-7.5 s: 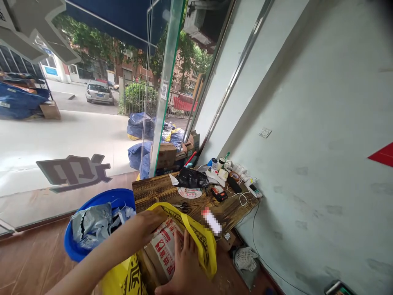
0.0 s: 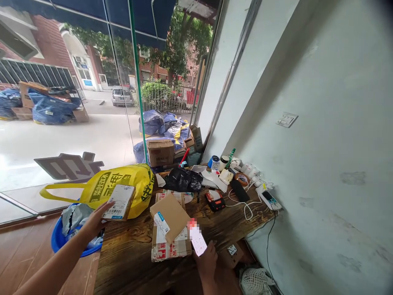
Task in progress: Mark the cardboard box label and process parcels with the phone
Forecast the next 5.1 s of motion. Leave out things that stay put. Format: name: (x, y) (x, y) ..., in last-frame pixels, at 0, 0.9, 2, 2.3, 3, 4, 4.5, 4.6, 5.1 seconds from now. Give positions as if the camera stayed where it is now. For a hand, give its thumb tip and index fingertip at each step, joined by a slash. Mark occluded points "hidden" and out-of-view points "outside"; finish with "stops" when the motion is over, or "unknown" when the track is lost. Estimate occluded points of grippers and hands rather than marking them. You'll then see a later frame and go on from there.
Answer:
small box with white label: (119, 202) (134, 258) (137, 256) stops
smartphone with lit screen: (197, 238) hidden (189, 255) (187, 264) (184, 265) (184, 268) (183, 269) (182, 270) (179, 266)
left hand: (116, 204)/(113, 202) (131, 244)/(144, 241) (180, 285)/(174, 232) outside/(178, 241) outside/(175, 243) outside/(173, 246) outside/(172, 243) (171, 281)/(178, 246) (172, 270)/(172, 239)

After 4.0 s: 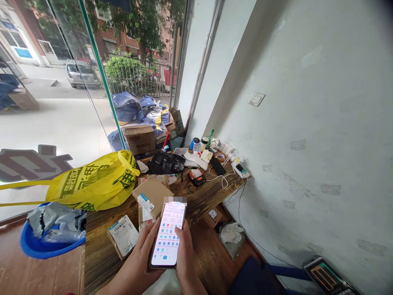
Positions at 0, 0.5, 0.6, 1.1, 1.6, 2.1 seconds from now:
left hand: (161, 258)/(158, 220) (163, 270)/(157, 218) (158, 246)/(163, 220) (158, 238)/(158, 215) (155, 243)/(156, 215) (158, 229)/(158, 214)
right hand: (176, 225)/(175, 217) (179, 224)/(174, 219) (182, 224)/(175, 220) (170, 239)/(169, 217) (164, 252)/(168, 218) (166, 245)/(167, 217)

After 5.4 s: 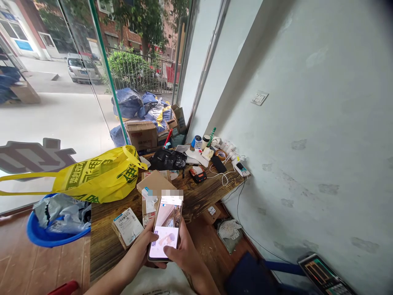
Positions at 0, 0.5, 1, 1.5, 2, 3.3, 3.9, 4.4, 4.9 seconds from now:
smartphone with lit screen: (166, 227) (165, 228) (164, 228) (163, 225) (163, 225) (175, 233) (186, 243) (166, 243) (161, 229)
right hand: (165, 251)/(168, 212) (170, 243)/(168, 210) (172, 237)/(166, 212) (173, 244)/(165, 214) (170, 239)/(164, 214) (187, 226)/(175, 221) (204, 244)/(188, 232) (181, 241)/(170, 221) (175, 228)/(169, 211)

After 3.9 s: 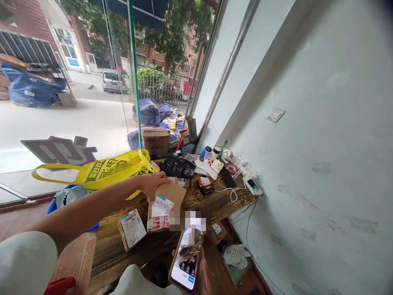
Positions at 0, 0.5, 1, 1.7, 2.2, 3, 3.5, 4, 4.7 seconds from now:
large box with red-and-white tape: (163, 211) (163, 211) (163, 211) (163, 211) (163, 211) (163, 211) (163, 211) (163, 211) (168, 201)
flat brown cardboard box: (168, 197) (170, 192) (169, 191) (170, 190) (170, 189) (168, 188) (138, 212) (105, 237) (106, 244)
smartphone with lit screen: (188, 254) (168, 250) (165, 234) (165, 231) (166, 229) (168, 228) (176, 232) (182, 230) (191, 252)
left hand: (152, 201)/(172, 182) (158, 192)/(167, 178) (159, 193)/(168, 179) (159, 191)/(167, 178) (160, 190)/(168, 179) (158, 197)/(165, 181) unknown
right hand: (206, 259)/(191, 244) (183, 250)/(174, 228) (179, 234)/(174, 218) (180, 231)/(174, 215) (179, 229)/(172, 211) (181, 230)/(177, 212) (185, 241)/(184, 217) (190, 236)/(188, 218) (201, 256)/(195, 238)

